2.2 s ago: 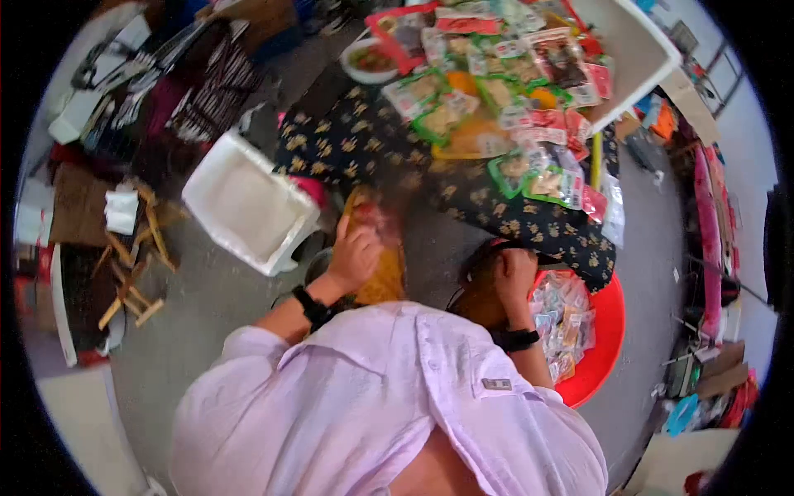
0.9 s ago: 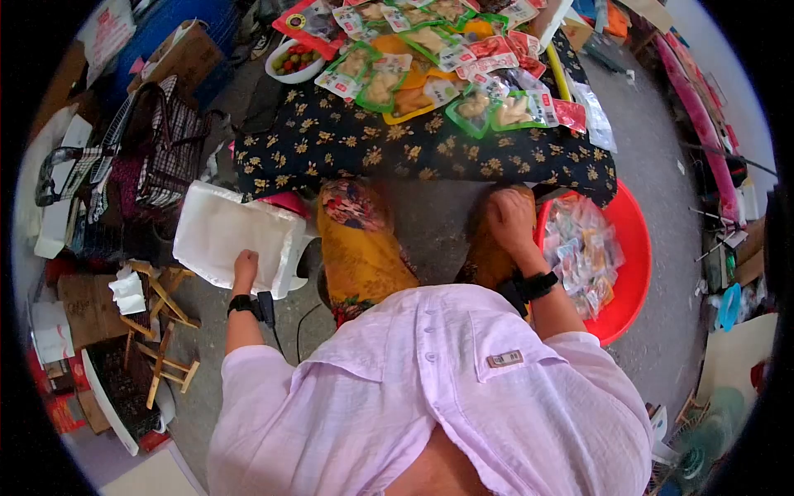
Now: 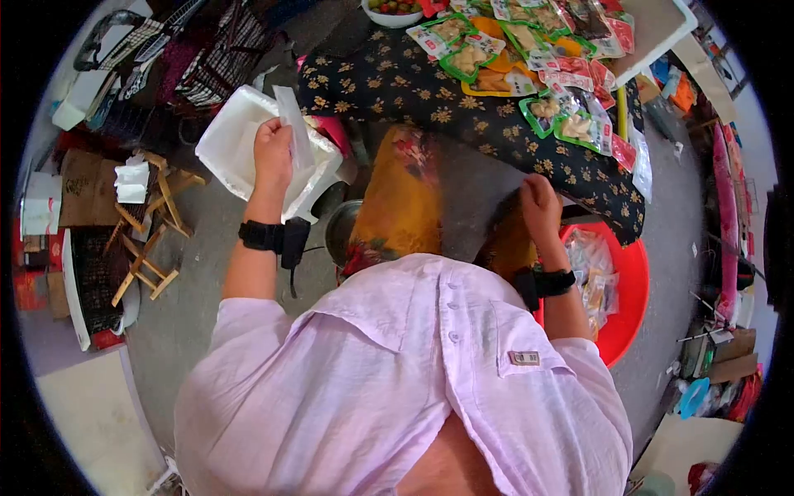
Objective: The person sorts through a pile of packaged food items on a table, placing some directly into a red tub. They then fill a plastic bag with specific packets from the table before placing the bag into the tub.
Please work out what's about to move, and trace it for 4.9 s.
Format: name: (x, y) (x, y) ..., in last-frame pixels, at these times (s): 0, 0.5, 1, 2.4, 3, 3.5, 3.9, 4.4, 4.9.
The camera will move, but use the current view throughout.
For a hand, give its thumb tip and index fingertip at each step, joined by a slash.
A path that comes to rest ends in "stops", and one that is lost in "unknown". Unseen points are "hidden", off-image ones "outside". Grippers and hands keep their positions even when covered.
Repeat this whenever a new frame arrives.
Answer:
translucent zip bag: (293, 126) (406, 110) (420, 72) (408, 86) (429, 83) (434, 98) (441, 89) (447, 89) (452, 86)
green-edged snack packet: (543, 113) (543, 113) (543, 113) (506, 76) (499, 117) (472, 103) (466, 93) stops
left hand: (291, 126)/(287, 117) (432, 145)/(429, 124) (427, 108)/(430, 91) (449, 112)/(443, 106) (467, 107)/(464, 101) (475, 119)/(474, 116) (480, 118)/(481, 110) (481, 120)/(480, 111) (475, 125)/(473, 117)
right hand: (521, 187)/(523, 181) (445, 129)/(441, 127) (462, 106)/(463, 103) (529, 83)/(529, 83) (528, 128)/(523, 124) (493, 125)/(490, 127) (481, 119)/(482, 125) (475, 115)/(474, 117) (560, 97)/(567, 93)

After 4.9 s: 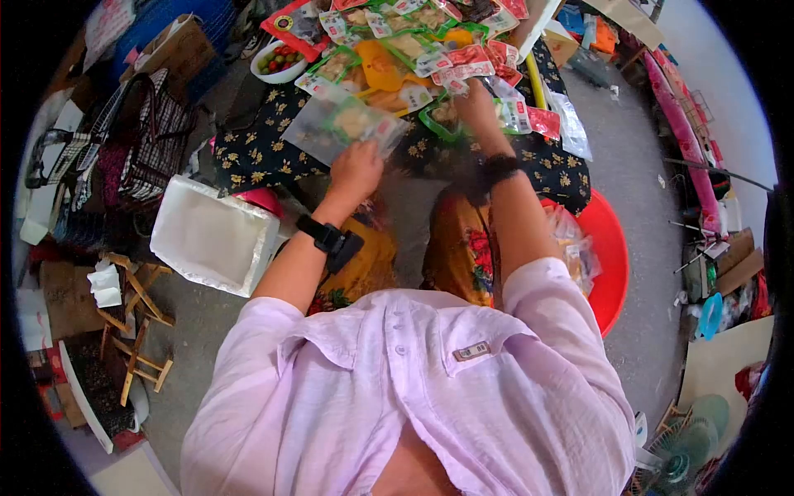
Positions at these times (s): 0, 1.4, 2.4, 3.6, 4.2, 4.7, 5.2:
translucent zip bag: (342, 126) (341, 127) (342, 129) (344, 133) (349, 135) (346, 136) (346, 146)
green-edged snack packet: (443, 117) (443, 117) (436, 154) (382, 136) (352, 144) (350, 143) (365, 155)
green-edged snack packet: (512, 118) (496, 131) stops
left hand: (376, 156)/(372, 148) (375, 157)/(371, 149) (375, 153)/(371, 152) (393, 149)/(389, 148) (390, 162)/(386, 159) (376, 179)/(380, 162) (325, 141)/(333, 130)
right hand: (456, 94)/(464, 87) (467, 166)/(472, 149) (454, 179)/(452, 165) (398, 168)/(403, 166) (383, 162)/(379, 168) (407, 130)/(412, 123) (404, 131)/(395, 113)

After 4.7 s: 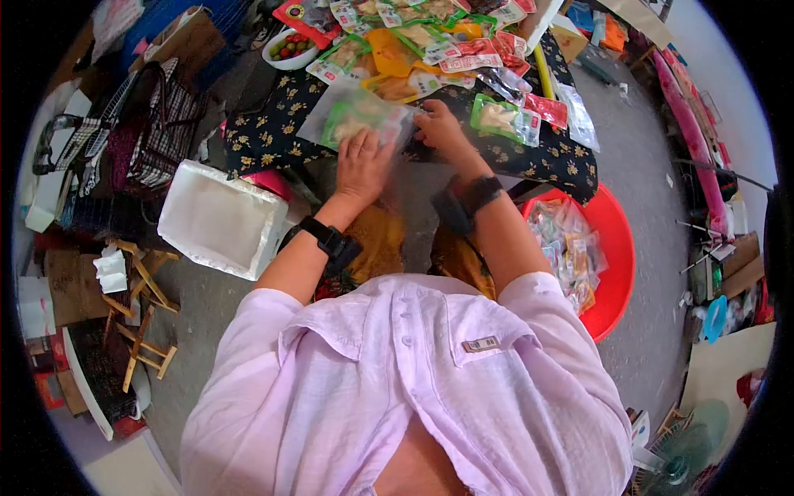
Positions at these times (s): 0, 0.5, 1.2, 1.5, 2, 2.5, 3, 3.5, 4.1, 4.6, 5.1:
translucent zip bag: (356, 122) (362, 127) (511, 222) (566, 254) (575, 234) (562, 228) stops
translucent zip bag: hidden hidden hidden hidden hidden hidden hidden hidden hidden (256, 215) (350, 180)
green-edged snack packet: (360, 124) (358, 130) (532, 226) hidden hidden hidden hidden hidden hidden hidden hidden
left hand: (385, 160)/(389, 143) (336, 118)/(344, 108) (412, 182)/(416, 176) (367, 192)/(370, 180) (369, 196)/(371, 184) (364, 195)/(365, 183) (265, 216)/(253, 205) (251, 237)/(245, 234) (244, 233)/(243, 232) (243, 209)/(245, 210) (351, 183)/(351, 187)
right hand: (416, 115)/(421, 109) (413, 111)/(404, 95) (567, 242)/(567, 234) (585, 267)/(588, 268) (590, 226)/(590, 227) (529, 229)/(530, 230) (510, 207)/(509, 200) (480, 199)/(479, 191) (480, 199)/(479, 190) (467, 190)/(467, 182) (378, 183)/(374, 184)

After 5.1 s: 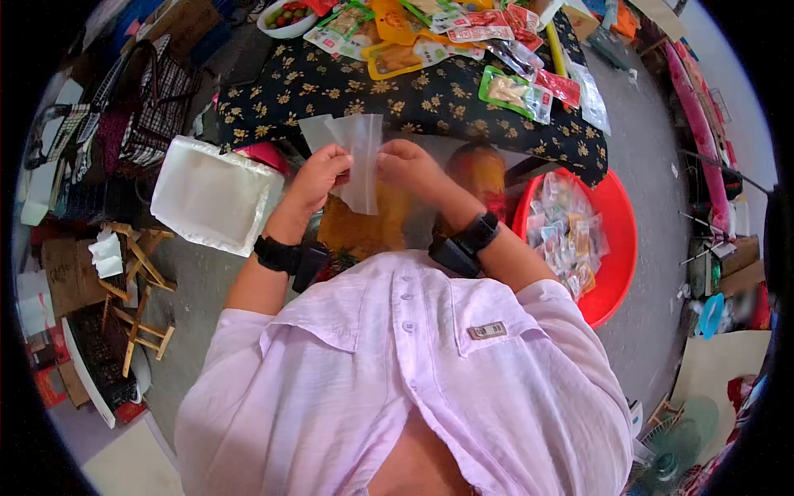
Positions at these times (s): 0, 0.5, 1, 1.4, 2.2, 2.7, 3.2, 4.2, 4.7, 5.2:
translucent zip bag: (349, 151) (344, 141) (340, 99) (362, 85) (364, 79) (368, 82) (369, 82) (363, 82) stops
green-edged snack packet: (515, 94) (515, 94) (515, 94) (515, 94) (504, 93) (479, 90) (449, 103) (384, 74) stops
green-edged snack packet: (428, 9) (428, 9) (428, 9) (428, 9) (428, 9) (428, 9) (428, 9) (428, 9) (432, 7) (445, 21)
left hand: (350, 155)/(350, 159) (383, 172)/(372, 160) (343, 134)/(341, 121) (377, 105)/(373, 101) (405, 99)/(399, 97) (413, 93)/(409, 96) (419, 94)/(412, 94) (411, 96)/(406, 94) (408, 103)/(404, 102) (411, 105)/(408, 100)
right hand: (379, 155)/(375, 156) (383, 156)/(382, 159) (394, 133)/(390, 139) (482, 100)/(484, 96) (529, 96)/(531, 95) (509, 96)/(505, 88) (474, 98)/(468, 92) (424, 83)/(422, 85) (453, 20)/(456, 25) (460, 31)/(463, 31)

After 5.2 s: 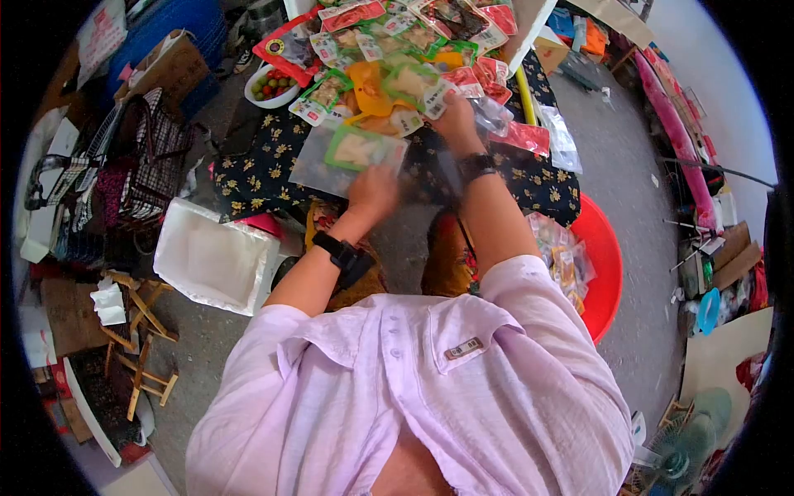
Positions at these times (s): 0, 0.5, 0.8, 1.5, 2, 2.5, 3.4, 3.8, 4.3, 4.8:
translucent zip bag: (346, 159) (346, 162) (347, 163) (351, 166) (348, 166) (348, 166) (377, 170) (397, 191) (396, 117) (373, 170)
green-edged snack packet: (418, 87) (451, 131) (435, 169) (377, 169) (354, 172) (355, 172) (380, 181) (398, 213) (377, 187) (363, 170)
left hand: (391, 179)/(388, 173) (387, 179)/(380, 179) (385, 171)/(378, 173) (394, 180)/(390, 178) (392, 184)/(390, 176) (380, 211)/(380, 203) (340, 145)/(342, 145) (364, 145)/(365, 148) (379, 153)/(379, 142) (422, 205)/(409, 190)
right hand: (433, 98)/(436, 96) (472, 160)/(475, 150) (458, 188)/(462, 179) (410, 176)/(405, 178) (391, 178)/(390, 181) (403, 149)/(406, 143) (428, 125)/(423, 119) (461, 141)/(462, 136) (429, 99)/(430, 97) (429, 135)/(426, 132)

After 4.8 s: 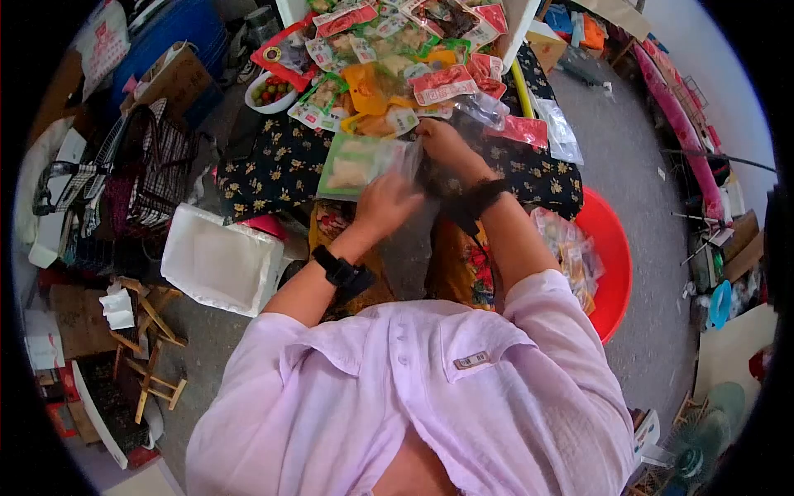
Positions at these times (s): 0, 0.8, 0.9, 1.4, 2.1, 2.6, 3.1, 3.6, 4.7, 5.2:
green-edged snack packet: hidden hidden hidden (384, 83) (436, 145) (458, 213) (474, 185) (464, 183) (438, 180) (387, 166)
left hand: (417, 199)/(404, 185) (420, 201)/(405, 189) (419, 200)/(404, 189) (417, 199)/(406, 190) (407, 173)/(411, 168) (429, 204)/(426, 197) (424, 187)/(413, 183) stops
right hand: (423, 131)/(421, 129) (383, 74)/(400, 59) (380, 75)/(397, 61) (379, 64)/(381, 64) (456, 152)/(452, 146) (494, 200)/(492, 199) (506, 196)/(504, 195) (495, 189)/(493, 188) (454, 197)/(459, 193) (418, 175)/(413, 172)

